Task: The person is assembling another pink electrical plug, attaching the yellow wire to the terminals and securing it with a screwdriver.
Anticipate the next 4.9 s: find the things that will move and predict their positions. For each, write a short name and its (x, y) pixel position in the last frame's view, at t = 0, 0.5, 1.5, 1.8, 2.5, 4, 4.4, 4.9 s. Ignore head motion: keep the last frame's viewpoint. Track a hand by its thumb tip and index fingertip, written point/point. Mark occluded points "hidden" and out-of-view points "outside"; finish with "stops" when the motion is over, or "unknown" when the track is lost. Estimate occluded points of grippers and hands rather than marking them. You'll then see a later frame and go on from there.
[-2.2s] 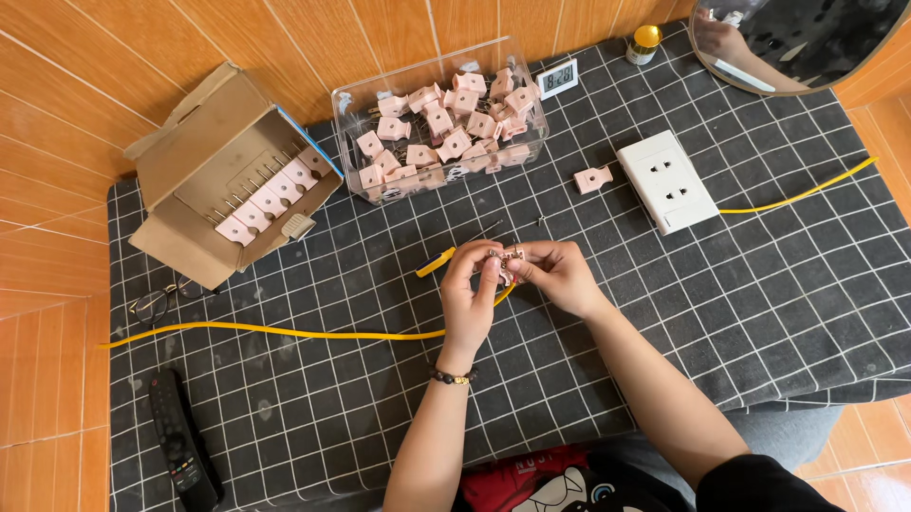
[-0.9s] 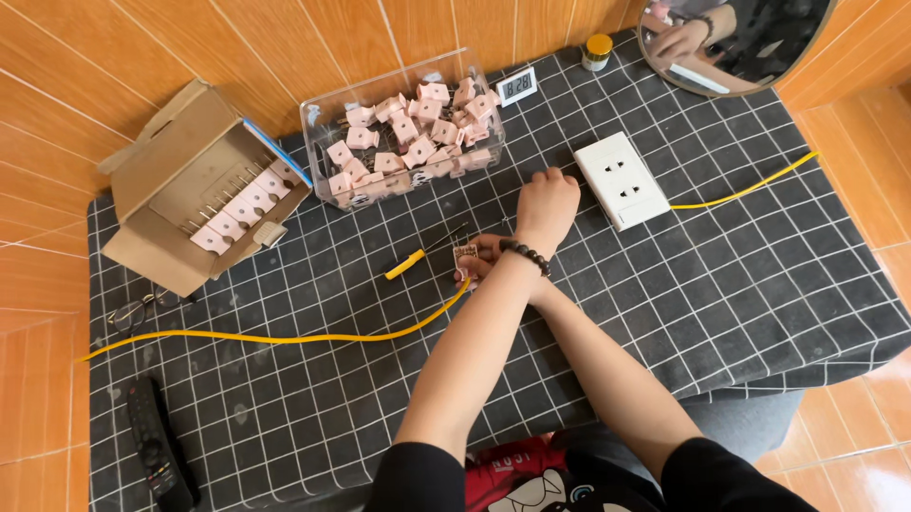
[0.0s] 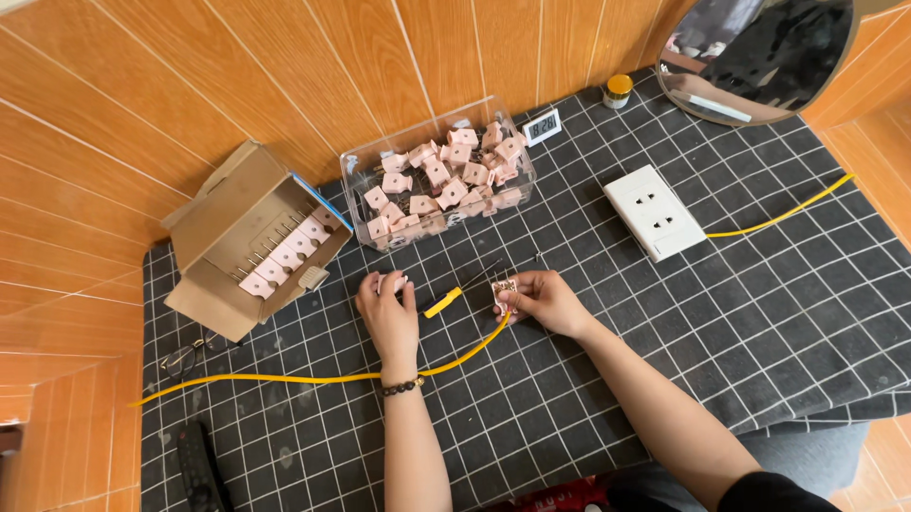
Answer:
pink plug body with yellow cable: (504, 293) (511, 302) (505, 296) (498, 298) (496, 313) (496, 313) (496, 308) (488, 303)
pink plug cover: (389, 283) (506, 294) (507, 290) (498, 296) (496, 312) (499, 313) (497, 306) (489, 301)
tiny dark screw: (539, 255) (539, 255) (539, 255) (539, 255) (540, 254) (496, 302) stops
left hand: (410, 287)/(400, 274) (512, 317)/(517, 298) (506, 315)/(508, 281) (485, 296)/(471, 291) (493, 296)/(492, 317) (493, 286)/(490, 317) (490, 284)/(491, 317) (485, 280)/(495, 312)
right hand: (496, 295)/(493, 294) (499, 297)/(494, 292) (495, 304)/(490, 284) (484, 313)/(480, 283) (542, 256)/(543, 247) (495, 307)/(496, 295) (491, 312)/(498, 292) (495, 309)/(491, 300)

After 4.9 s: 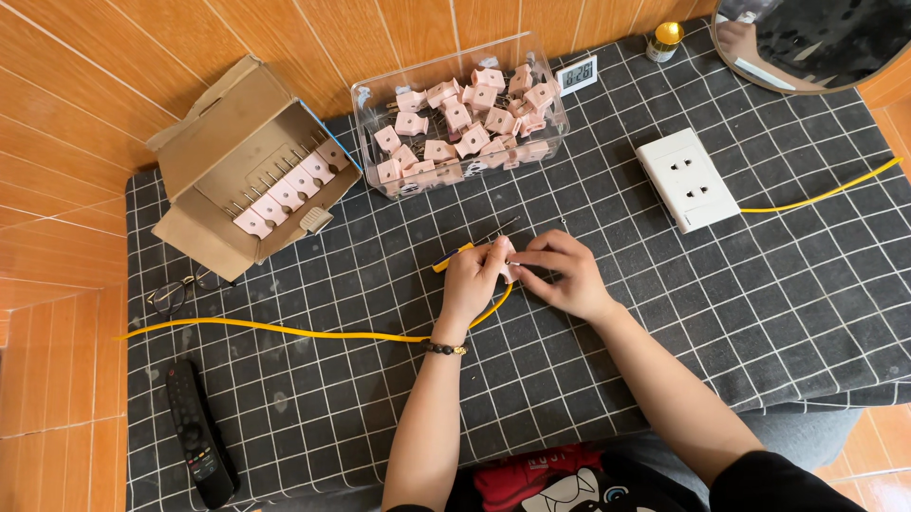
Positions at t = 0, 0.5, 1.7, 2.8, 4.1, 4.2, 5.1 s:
pink plug body with yellow cable: (505, 260) (508, 261) (520, 278) (554, 221) stops
pink plug cover: (505, 259) (508, 261) (521, 278) (555, 219) stops
yellow and blue screwdriver: (458, 253) (458, 253) (458, 253) (448, 244) (503, 259) (503, 257) (502, 250)
left hand: (506, 235)/(511, 271) (505, 238)/(508, 274) (521, 251)/(505, 295) (440, 259)/(441, 238) (509, 267)/(505, 256) (511, 265)/(504, 253) (498, 256)/(505, 241)
right hand: (515, 267)/(511, 257) (537, 245)/(533, 233) (517, 271)/(510, 274) (550, 223)/(546, 227) (542, 230)/(556, 220) (546, 230)/(563, 219) (545, 226)/(563, 216)

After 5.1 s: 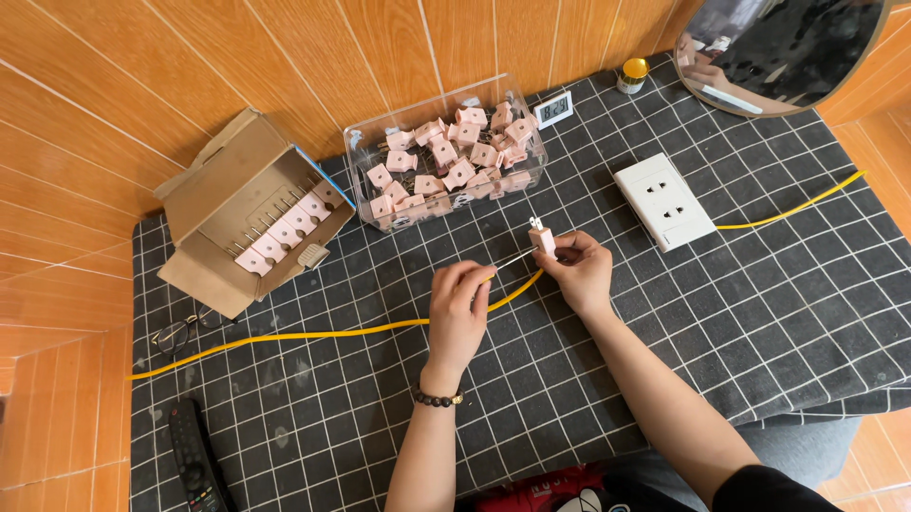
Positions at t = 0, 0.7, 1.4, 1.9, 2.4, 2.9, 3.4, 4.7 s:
pink plug body with yellow cable: (542, 240) (541, 239) (541, 239) (541, 239) (539, 240) (541, 240) (547, 242) (510, 274)
pink plug cover: (541, 240) (539, 239) (540, 239) (539, 239) (538, 240) (539, 240) (546, 242) (511, 274)
yellow and blue screwdriver: (484, 276) (484, 281) (483, 281) (481, 278) (477, 277) (485, 279) (446, 272) (438, 276)
white power socket with yellow cable: (665, 202) (665, 202) (665, 202) (665, 202) (665, 202) (665, 202) (665, 202) (589, 232)
left hand: (488, 281)/(494, 267) (478, 279)/(476, 264) (485, 277)/(471, 251) (482, 276)/(466, 248) (469, 271)/(460, 254) (486, 293)/(503, 292) (474, 273)/(477, 262) (512, 287)/(503, 266)
right hand: (533, 250)/(551, 239) (532, 250)/(547, 239) (531, 250)/(546, 240) (532, 249)/(545, 239) (531, 251)/(543, 240) (532, 250)/(545, 240) (548, 236)/(544, 221) (572, 265)/(600, 189)

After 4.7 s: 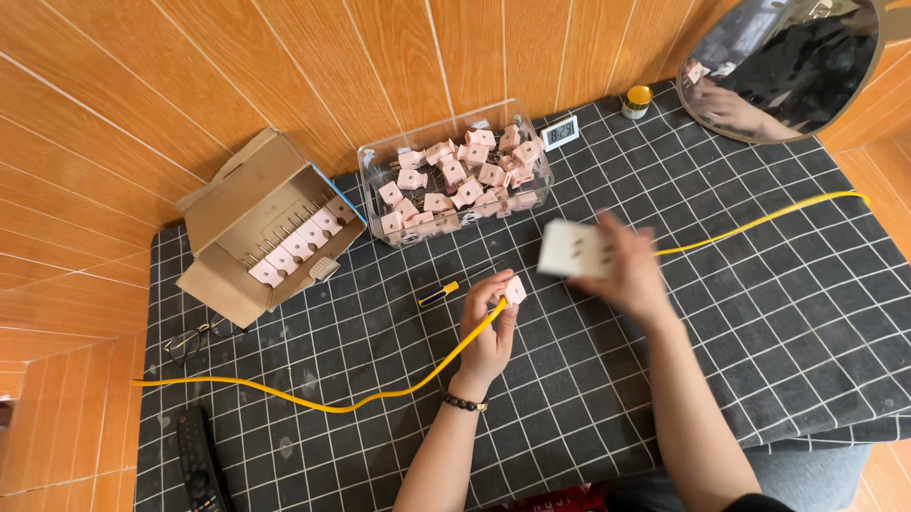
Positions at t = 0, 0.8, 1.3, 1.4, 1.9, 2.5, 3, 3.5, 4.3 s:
white power socket with yellow cable: (591, 252) (518, 296) stops
left hand: (514, 304)/(506, 284) (511, 300)/(504, 281) (521, 328)/(498, 274) (522, 329)/(500, 274) (524, 324)/(492, 262) (523, 326)/(499, 271) (523, 326)/(500, 271) (523, 326)/(499, 270) (522, 323)/(484, 259)
right hand: (574, 283)/(601, 209) (511, 334)/(521, 255) (524, 333)/(522, 251) (524, 330)/(517, 267) (526, 329)/(523, 252) (524, 329)/(516, 261) (523, 329)/(516, 268) (523, 329)/(514, 270) (525, 330)/(525, 246)

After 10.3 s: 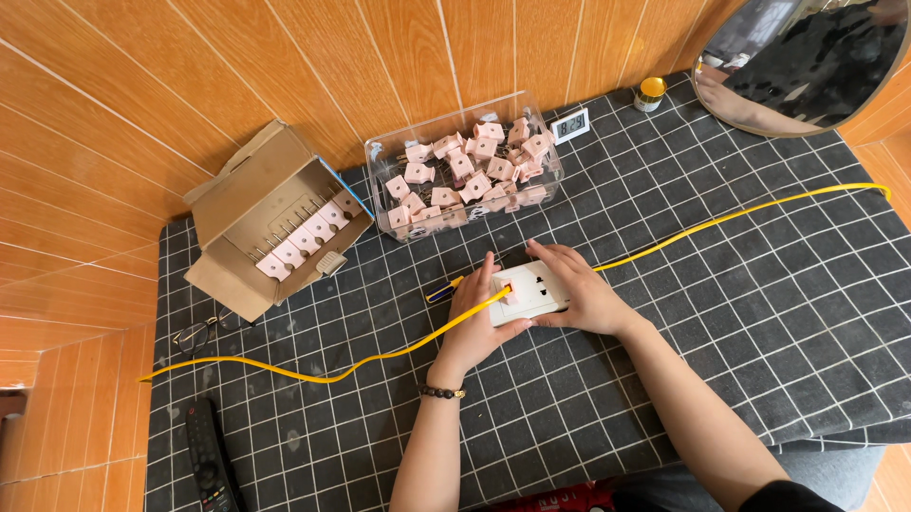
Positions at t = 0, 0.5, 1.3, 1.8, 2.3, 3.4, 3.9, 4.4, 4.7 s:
pink plug body with yellow cable: (508, 290) (508, 290) (526, 289) (522, 295) (538, 288) (532, 282) stops
pink plug cover: (510, 292) (510, 292) (527, 289) (525, 294) (539, 288) stops
left hand: (529, 320)/(494, 256) (530, 322)/(505, 266) (533, 293)/(526, 274) (533, 302)/(527, 277) (547, 294)/(539, 271) (532, 322)/(506, 267) (530, 318)/(499, 260) (530, 315)/(493, 258) (536, 319)/(505, 271)
right hand: (530, 328)/(530, 247) (530, 327)/(522, 261) (522, 334)/(517, 262) (522, 332)/(518, 260) (523, 330)/(520, 265) (523, 328)/(519, 260) (526, 328)/(519, 261) (526, 327)/(525, 252) (524, 328)/(520, 259)

